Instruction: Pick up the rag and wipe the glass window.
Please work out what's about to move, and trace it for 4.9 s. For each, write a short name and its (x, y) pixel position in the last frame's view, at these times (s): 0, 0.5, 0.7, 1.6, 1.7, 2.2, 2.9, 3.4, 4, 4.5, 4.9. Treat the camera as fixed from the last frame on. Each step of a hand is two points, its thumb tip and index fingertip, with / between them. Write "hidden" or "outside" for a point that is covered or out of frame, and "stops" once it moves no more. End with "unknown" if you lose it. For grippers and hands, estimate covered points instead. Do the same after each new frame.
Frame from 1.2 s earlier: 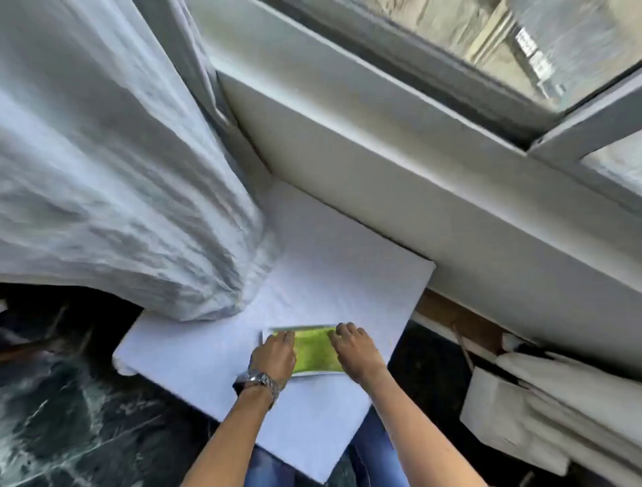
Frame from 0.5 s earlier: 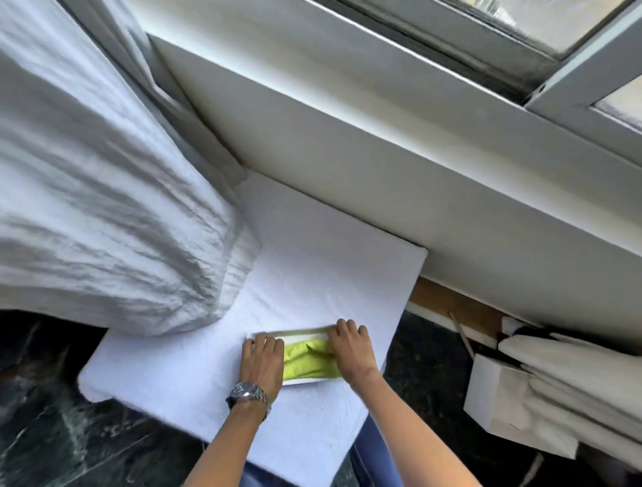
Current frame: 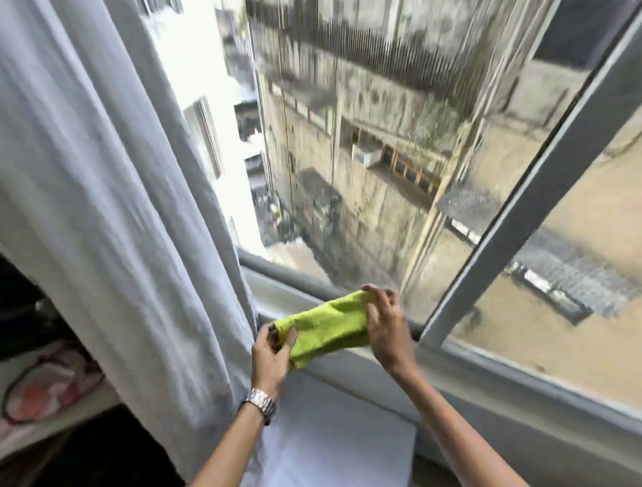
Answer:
folded lime-green rag: (327, 326) outside outside outside outside outside outside outside outside outside outside
left hand: (295, 339)/(291, 332) outside outside outside outside outside outside outside outside outside outside
right hand: (371, 310)/(364, 290) outside outside outside outside outside outside outside outside unknown

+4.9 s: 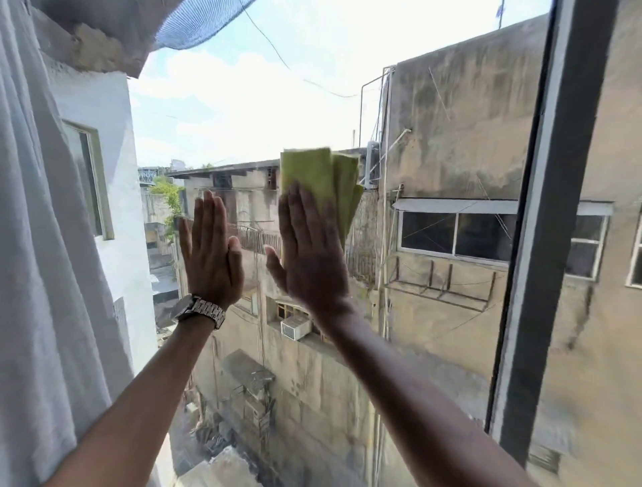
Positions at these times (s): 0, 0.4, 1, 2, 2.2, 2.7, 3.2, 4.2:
folded lime-green rag: (317, 199) (412, 171) (351, 250) (384, 255) (424, 199) (296, 78) (325, 258) (301, 149)
left hand: (230, 238)/(212, 201) (232, 238)/(214, 201) (226, 238)/(214, 202) (225, 240)/(212, 205) (227, 238)/(214, 204) (207, 236)/(190, 200) (201, 234)/(186, 199) (230, 255)/(211, 217)
right hand: (269, 245)/(290, 197) (349, 187)/(404, 151) (306, 288)/(328, 242) (335, 291)/(366, 244) (357, 223)/(410, 175) (223, 110)/(270, 63) (286, 295)/(300, 253) (249, 192)/(277, 145)

